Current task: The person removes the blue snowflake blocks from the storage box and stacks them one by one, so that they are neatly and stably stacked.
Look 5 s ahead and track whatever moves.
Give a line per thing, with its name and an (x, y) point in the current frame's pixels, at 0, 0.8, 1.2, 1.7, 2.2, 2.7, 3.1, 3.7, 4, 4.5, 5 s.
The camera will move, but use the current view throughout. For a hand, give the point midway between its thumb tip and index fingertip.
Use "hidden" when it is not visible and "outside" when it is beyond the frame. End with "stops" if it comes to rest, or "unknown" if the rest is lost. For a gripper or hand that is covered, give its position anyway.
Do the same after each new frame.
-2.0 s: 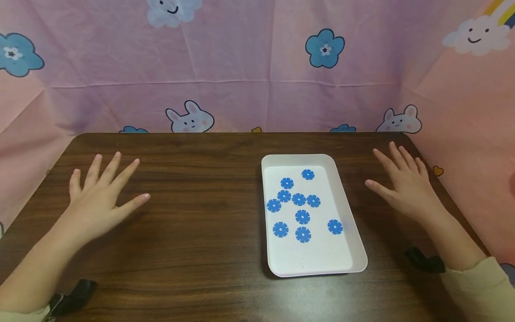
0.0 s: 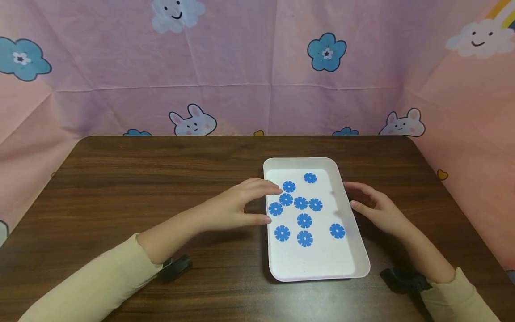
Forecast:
blue snowflake block: (304, 221) (304, 221) (304, 221) (304, 221) (304, 221) (304, 221) (303, 224) (303, 224) (305, 222) (306, 219) (296, 212)
left hand: (269, 206) (293, 214) (300, 218) (300, 223) (300, 225) (298, 226) (298, 228) (299, 229) (302, 227) (300, 222) (290, 215)

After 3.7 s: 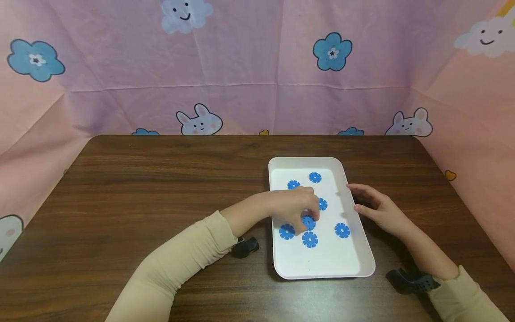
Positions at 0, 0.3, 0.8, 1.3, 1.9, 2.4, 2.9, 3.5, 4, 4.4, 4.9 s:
blue snowflake block: (308, 223) (310, 221) (310, 217) (301, 210) (268, 206) (249, 210) (239, 211) stops
left hand: (304, 228) (306, 225) (305, 220) (295, 213) (263, 209) (244, 213) (234, 214) (233, 215) (233, 215) (239, 210) (261, 218)

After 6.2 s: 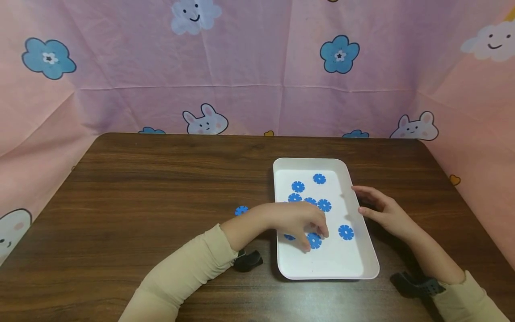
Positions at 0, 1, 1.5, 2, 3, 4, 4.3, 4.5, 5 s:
blue snowflake block: (314, 241) (312, 243) (313, 242) (319, 236) (286, 216) (248, 211) (245, 211) stops
left hand: (310, 245) (308, 248) (309, 246) (314, 242) (283, 221) (243, 215) (240, 213) stops

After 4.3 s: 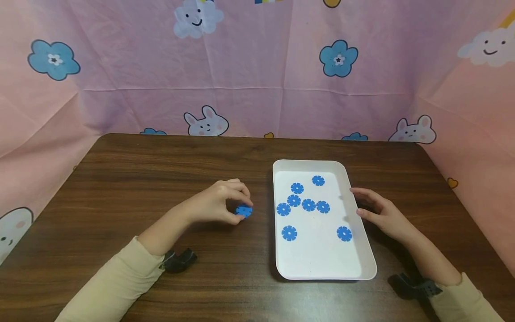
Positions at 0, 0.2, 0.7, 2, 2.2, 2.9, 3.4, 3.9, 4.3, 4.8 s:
left hand: (240, 214) (238, 213) (238, 215) (238, 215) (238, 215) (239, 214) (254, 212) (277, 222) (286, 227) (285, 234)

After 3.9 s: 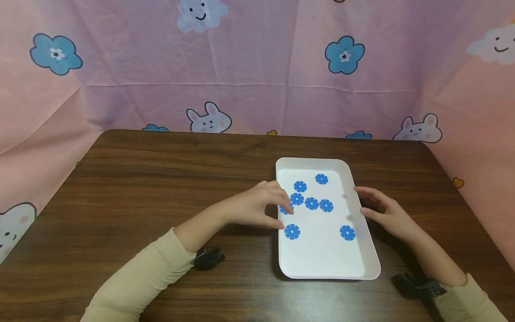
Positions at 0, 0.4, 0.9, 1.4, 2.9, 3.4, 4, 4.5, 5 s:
blue snowflake block: (292, 232) (292, 232) (292, 232) (292, 232) (294, 231) (297, 226) (293, 212) (272, 208) (255, 206)
left hand: (280, 221) (288, 226) (288, 233) (289, 235) (289, 236) (294, 229) (286, 215) (266, 210) (249, 208)

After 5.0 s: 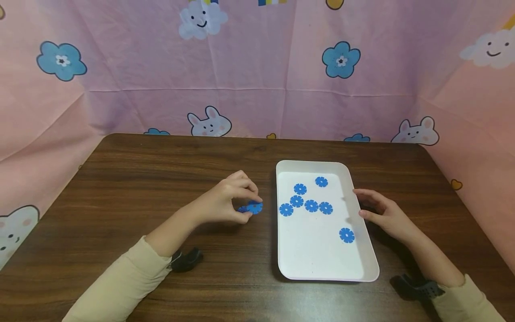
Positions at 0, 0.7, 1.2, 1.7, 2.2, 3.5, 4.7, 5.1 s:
blue snowflake block: (254, 207) (243, 211) (244, 212) (244, 213) (244, 213) (244, 212) hidden hidden
left hand: (248, 209) (237, 213) (238, 215) (237, 216) (237, 216) (237, 212) (279, 209) (299, 210)

